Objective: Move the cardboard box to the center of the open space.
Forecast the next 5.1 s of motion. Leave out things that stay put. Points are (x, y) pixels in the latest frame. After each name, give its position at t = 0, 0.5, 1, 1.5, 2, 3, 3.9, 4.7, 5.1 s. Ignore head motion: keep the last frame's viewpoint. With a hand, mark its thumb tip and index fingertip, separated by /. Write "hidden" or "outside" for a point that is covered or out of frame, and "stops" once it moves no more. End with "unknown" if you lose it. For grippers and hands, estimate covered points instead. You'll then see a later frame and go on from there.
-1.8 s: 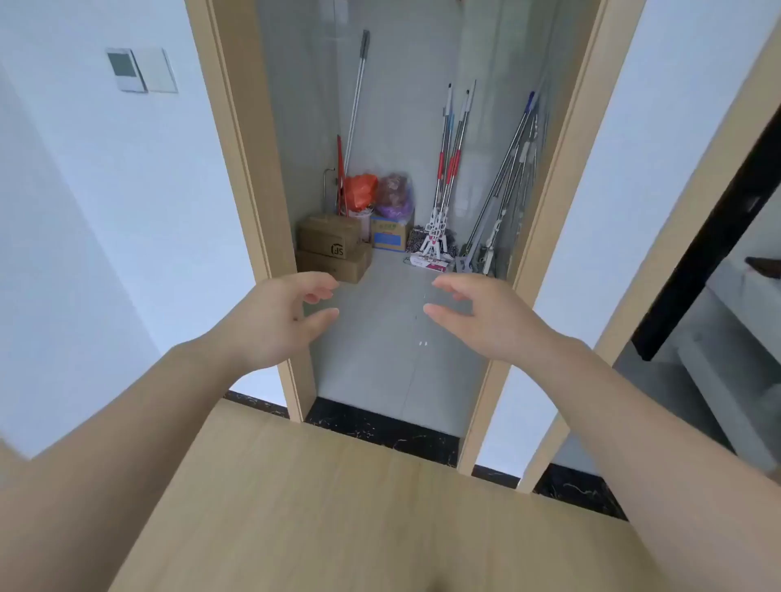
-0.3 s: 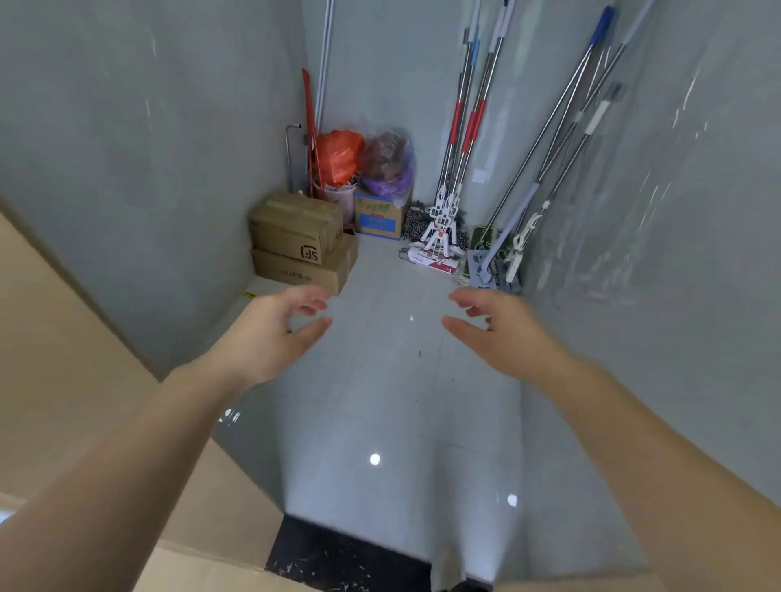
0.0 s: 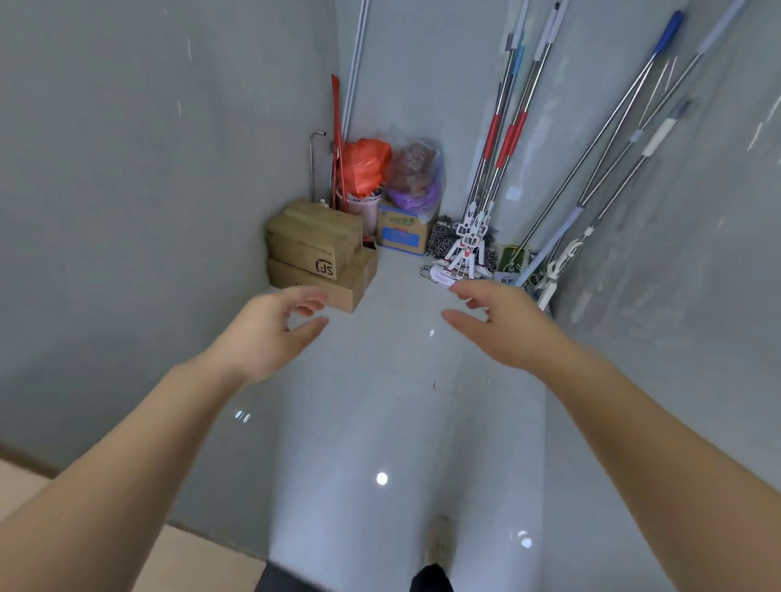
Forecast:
taped brown cardboard box with SF logo: (315, 238) (315, 238) (315, 238) (315, 238) (315, 238) (315, 238) (316, 233) (327, 240) (343, 261)
left hand: (323, 321)/(329, 303) (374, 211)/(381, 199) (351, 165)/(353, 160) (332, 136)/(334, 130) (341, 130)/(339, 128) (313, 150)/(310, 151) (326, 232)/(320, 245) (330, 242)/(333, 256) (353, 269)/(361, 282)
right hand: (445, 308)/(448, 285) (452, 195)/(449, 187) (410, 151)/(409, 148) (380, 122)/(379, 123) (370, 117)/(366, 119) (321, 128)/(317, 130) (294, 208)/(288, 202) (295, 216)/(297, 214) (305, 241)/(304, 239)

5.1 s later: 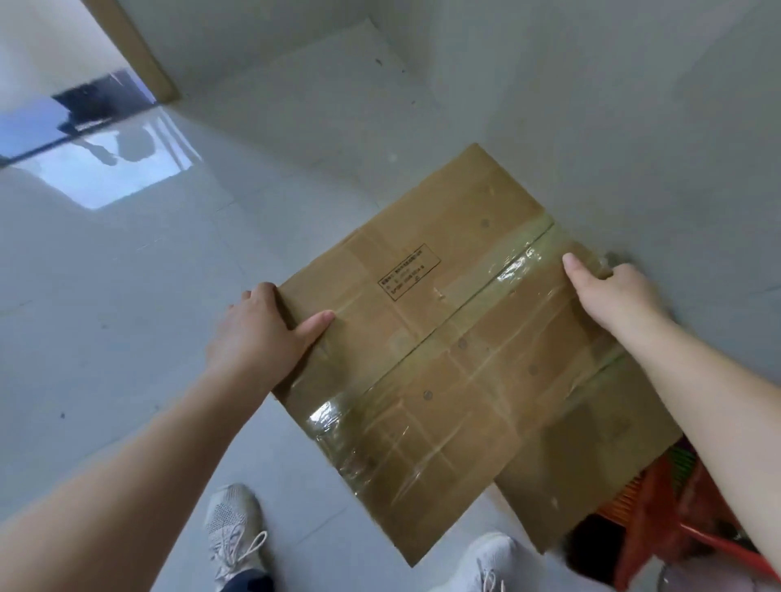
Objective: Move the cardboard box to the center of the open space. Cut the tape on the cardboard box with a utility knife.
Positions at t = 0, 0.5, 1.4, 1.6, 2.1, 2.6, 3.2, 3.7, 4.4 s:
taped brown cardboard box with SF logo: (439, 339) (299, 317) (254, 336) (259, 333) (195, 297) stops
yellow and black utility knife: (505, 240) (505, 240) (505, 240) (505, 240) (505, 240) (505, 240) (510, 237) (516, 235) (384, 182)
left hand: (335, 308)/(282, 308) (72, 295)/(36, 305) (99, 305)/(72, 313) (103, 301)/(75, 312) (172, 276)/(162, 262) (322, 239)/(318, 223) (400, 247)/(399, 235) (404, 243)/(403, 230) (347, 211)/(348, 210)
right hand: (569, 253)/(603, 285) (327, 212)/(381, 234) (268, 278)/(309, 286) (266, 278)/(310, 282) (249, 262)/(285, 256) (363, 224)/(387, 218) (479, 249)/(492, 240) (505, 245)/(511, 245) (382, 200)/(376, 197)

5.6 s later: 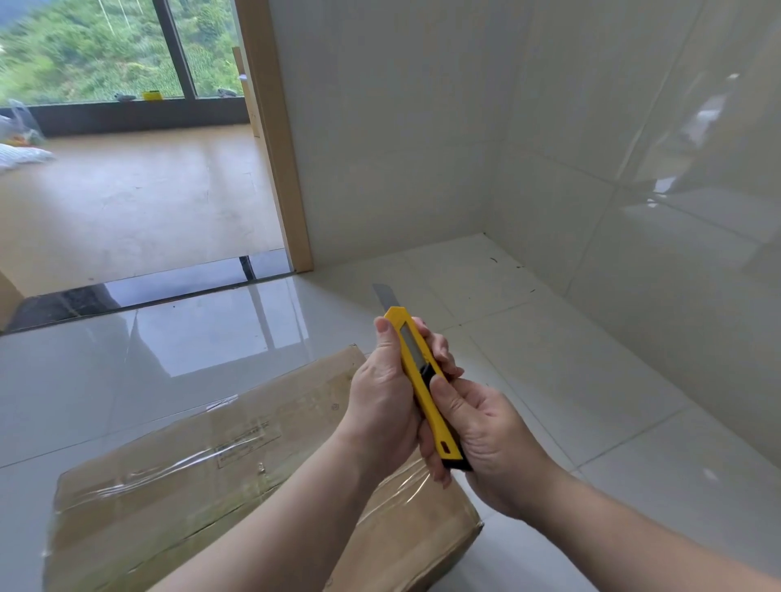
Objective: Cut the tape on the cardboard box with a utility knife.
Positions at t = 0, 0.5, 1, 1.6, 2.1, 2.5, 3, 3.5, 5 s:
yellow and black utility knife: (423, 382) (435, 378) (492, 412) (423, 411) (423, 420) (421, 419) (434, 428) (465, 453) (515, 511)
left hand: (386, 313)/(433, 338) (410, 313)/(446, 333) (475, 497)/(465, 486) (478, 532)/(454, 513) (464, 525)/(459, 503) (398, 444)/(379, 406) (328, 361)/(368, 342) (381, 405)/(388, 413) (410, 454)/(425, 465)
right hand: (433, 376)/(420, 423) (429, 370)/(406, 372) (483, 399)/(479, 411) (416, 400)/(403, 384) (417, 408)/(404, 393) (415, 406)/(404, 390) (423, 416)/(407, 407) (454, 445)/(432, 441) (499, 508)/(482, 512)

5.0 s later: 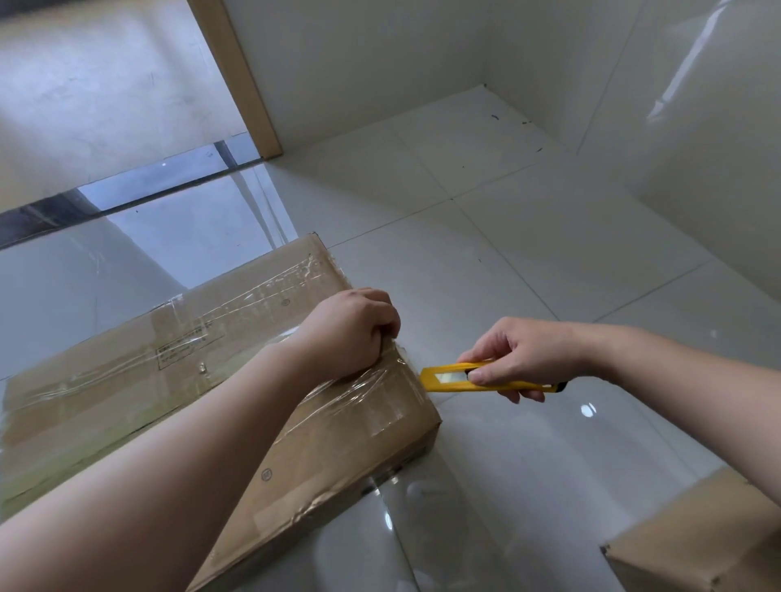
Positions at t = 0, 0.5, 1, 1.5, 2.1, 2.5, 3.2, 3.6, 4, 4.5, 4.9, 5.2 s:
yellow and black utility knife: (486, 377) (526, 399) (460, 347) (484, 372) (495, 330) (443, 300) (321, 261) (308, 317) (319, 314) (315, 313) (316, 313) (300, 321)
left hand: (370, 330)/(390, 341) (372, 336)/(389, 350) (360, 309)/(386, 287) (343, 306)/(374, 290) (276, 271)/(263, 246) (293, 268)/(292, 274) (323, 266)/(324, 283) (309, 315)/(290, 332) (320, 308)/(302, 327) (320, 310)/(299, 328) (313, 310)/(298, 324) (298, 316)/(282, 330)
right hand: (468, 375)/(451, 381) (509, 395)/(494, 404) (442, 341)/(429, 350) (451, 359)/(486, 385) (470, 317)/(487, 337) (447, 303)/(428, 300) (348, 366)/(356, 328) (371, 417)/(371, 343) stops

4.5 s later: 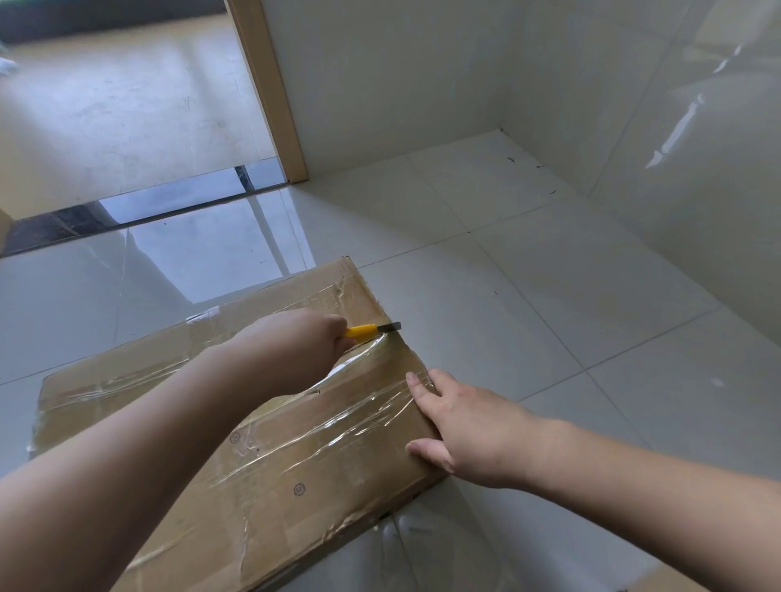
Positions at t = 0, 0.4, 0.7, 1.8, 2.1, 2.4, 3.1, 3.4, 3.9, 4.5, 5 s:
yellow and black utility knife: (351, 333) (352, 333) (337, 339) (304, 359) (301, 352) (292, 359) (293, 361) (271, 371) (236, 384) (213, 398) (181, 412)
left hand: (357, 330)/(335, 346) (350, 330)/(335, 342) (335, 335)/(319, 347) (306, 357)/(281, 374) (302, 352)/(277, 368) (292, 357)/(270, 374) (293, 357)/(271, 374) (272, 367)/(246, 384) (237, 380)/(212, 396) (213, 396)/(185, 412) (182, 411)/(150, 432)
right hand: (402, 440)/(403, 366) (404, 440)/(405, 366) (403, 440)/(402, 367) (373, 421)/(367, 343) (355, 390)/(359, 315) (346, 385)/(355, 311) (342, 386)/(355, 312) (342, 387)/(353, 312) (328, 386)/(337, 309) (310, 396)/(316, 320) (278, 406)/(285, 335)

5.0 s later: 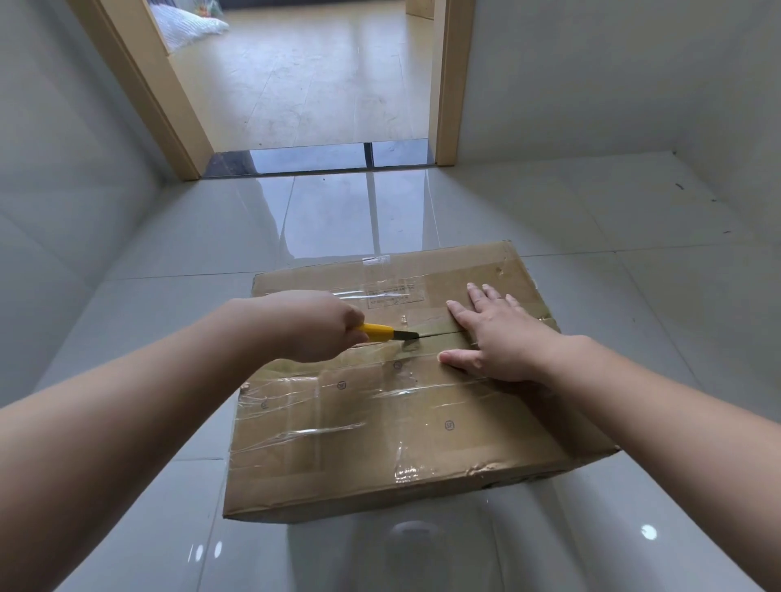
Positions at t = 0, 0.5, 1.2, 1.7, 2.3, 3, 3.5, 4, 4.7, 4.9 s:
yellow and black utility knife: (369, 331) (353, 334) (313, 341) (280, 345) (269, 339) (300, 344) (279, 344) (236, 354) (153, 365) (158, 325)
left hand: (368, 330)/(345, 338) (352, 335)/(330, 342) (313, 339)/(290, 346) (280, 345)/(257, 354) (269, 340)/(247, 348) (300, 346)/(279, 354) (279, 343)/(258, 348) (234, 351)/(211, 359) (154, 362)/(134, 370) (161, 325)/(137, 340)
right hand: (437, 353)/(447, 296) (419, 358)/(427, 299) (398, 358)/(405, 298) (361, 364)/(366, 306) (348, 369)/(353, 309) (365, 371)/(366, 307) (365, 373)/(368, 307) (365, 372)/(368, 306) (361, 373)/(364, 308) (355, 354)/(358, 305)

